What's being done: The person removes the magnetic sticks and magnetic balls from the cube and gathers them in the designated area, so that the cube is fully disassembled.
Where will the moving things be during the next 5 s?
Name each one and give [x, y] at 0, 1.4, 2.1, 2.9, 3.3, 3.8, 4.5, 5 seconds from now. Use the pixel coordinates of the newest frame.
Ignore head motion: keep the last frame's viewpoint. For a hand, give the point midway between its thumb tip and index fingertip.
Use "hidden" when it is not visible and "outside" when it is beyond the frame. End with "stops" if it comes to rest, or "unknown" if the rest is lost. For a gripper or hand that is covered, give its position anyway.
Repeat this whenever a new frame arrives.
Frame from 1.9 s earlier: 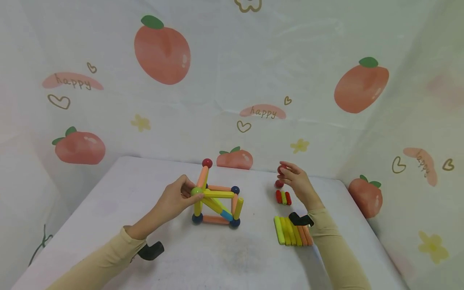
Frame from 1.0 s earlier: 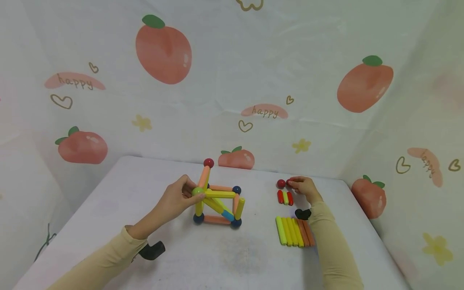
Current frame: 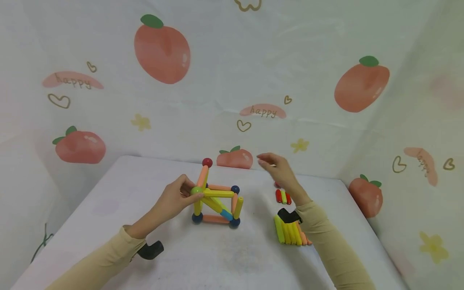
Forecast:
long yellow magnetic stick: [219, 193] [218, 187] [268, 208] [273, 224] [274, 226] [274, 227] [275, 229] [275, 231]
right hand: [257, 161] [211, 189] [265, 200] [269, 214] [270, 216] [269, 217] [236, 207] [234, 209]

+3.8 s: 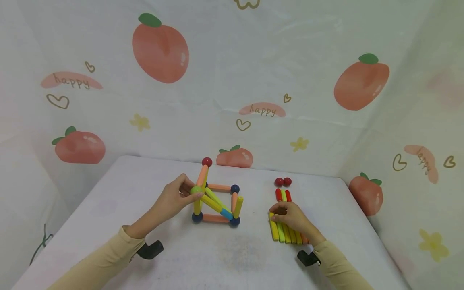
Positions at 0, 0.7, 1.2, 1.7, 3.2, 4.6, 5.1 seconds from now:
long yellow magnetic stick: [239, 207] [238, 206] [238, 206] [251, 204] [268, 225] stops
right hand: [269, 216] [236, 207] [234, 209] [246, 203] [262, 218] [263, 218] [215, 193]

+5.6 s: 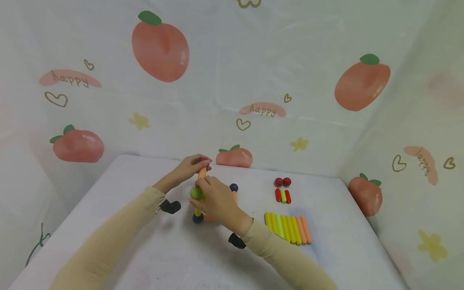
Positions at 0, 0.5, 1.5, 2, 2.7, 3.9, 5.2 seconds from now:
green magnetic ball: [196, 193] [227, 197] [239, 194] [251, 185] [251, 179] [299, 184] [295, 182]
long yellow magnetic stick: hidden hidden hidden [243, 196] [242, 184] [306, 201] [302, 189]
long peach magnetic stick: [202, 174] [208, 190] [218, 192] stops
long yellow magnetic stick: [197, 209] [225, 212] [235, 210] stops
left hand: [207, 162] [195, 185] [205, 195] stops
right hand: [192, 197] [221, 203] [232, 196] [243, 186] [245, 177] [294, 184] [299, 179]

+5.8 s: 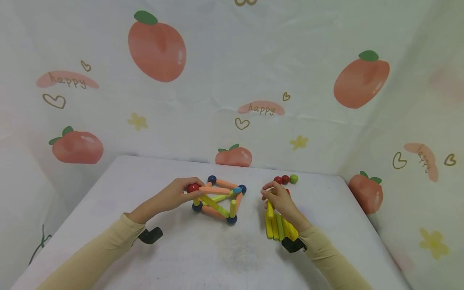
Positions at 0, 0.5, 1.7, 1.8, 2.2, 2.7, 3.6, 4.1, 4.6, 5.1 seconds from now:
long yellow magnetic stick: [270, 205] [259, 208] [261, 217] [261, 217] [262, 222] stops
left hand: [202, 194] [202, 195] [202, 194] [202, 194] [202, 194] [203, 195] [203, 190] [198, 185] [199, 188] [198, 200]
right hand: [261, 191] [255, 199] [256, 208] [257, 208] [258, 212] [258, 213] [239, 190] [209, 185] [202, 186] [203, 190]

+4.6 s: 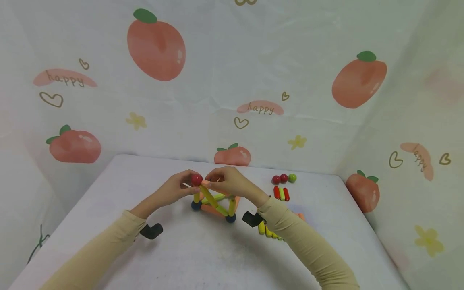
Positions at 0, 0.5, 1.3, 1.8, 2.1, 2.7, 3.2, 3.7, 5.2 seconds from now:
long peach magnetic stick: [213, 185] [214, 187] [232, 181] [256, 209] [256, 216] [256, 219] stops
short blue magnetic stick: [235, 190] [235, 190] [235, 190] [235, 190] [235, 190] [235, 190] [235, 190] [235, 184] [292, 193]
left hand: [198, 187] [197, 199] [199, 189] stops
right hand: [202, 185] [202, 189] [221, 174] [254, 198] [253, 205] [252, 208] [232, 191] [232, 186] [289, 189]

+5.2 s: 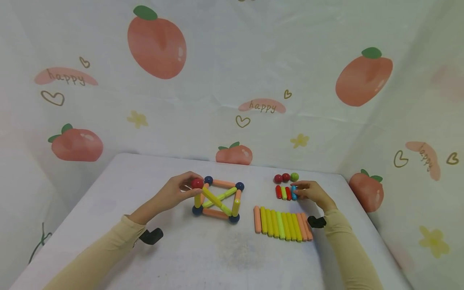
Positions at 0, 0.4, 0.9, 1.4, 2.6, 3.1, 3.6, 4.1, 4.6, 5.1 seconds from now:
long yellow magnetic stick: [236, 208] [236, 208] [236, 208] [236, 208] [251, 199] [251, 211] [253, 214] [253, 217] stops
right hand: [291, 189] [290, 189] [292, 189] [259, 192] [249, 195] [248, 204] [249, 208] [249, 210] [248, 209] [204, 190]

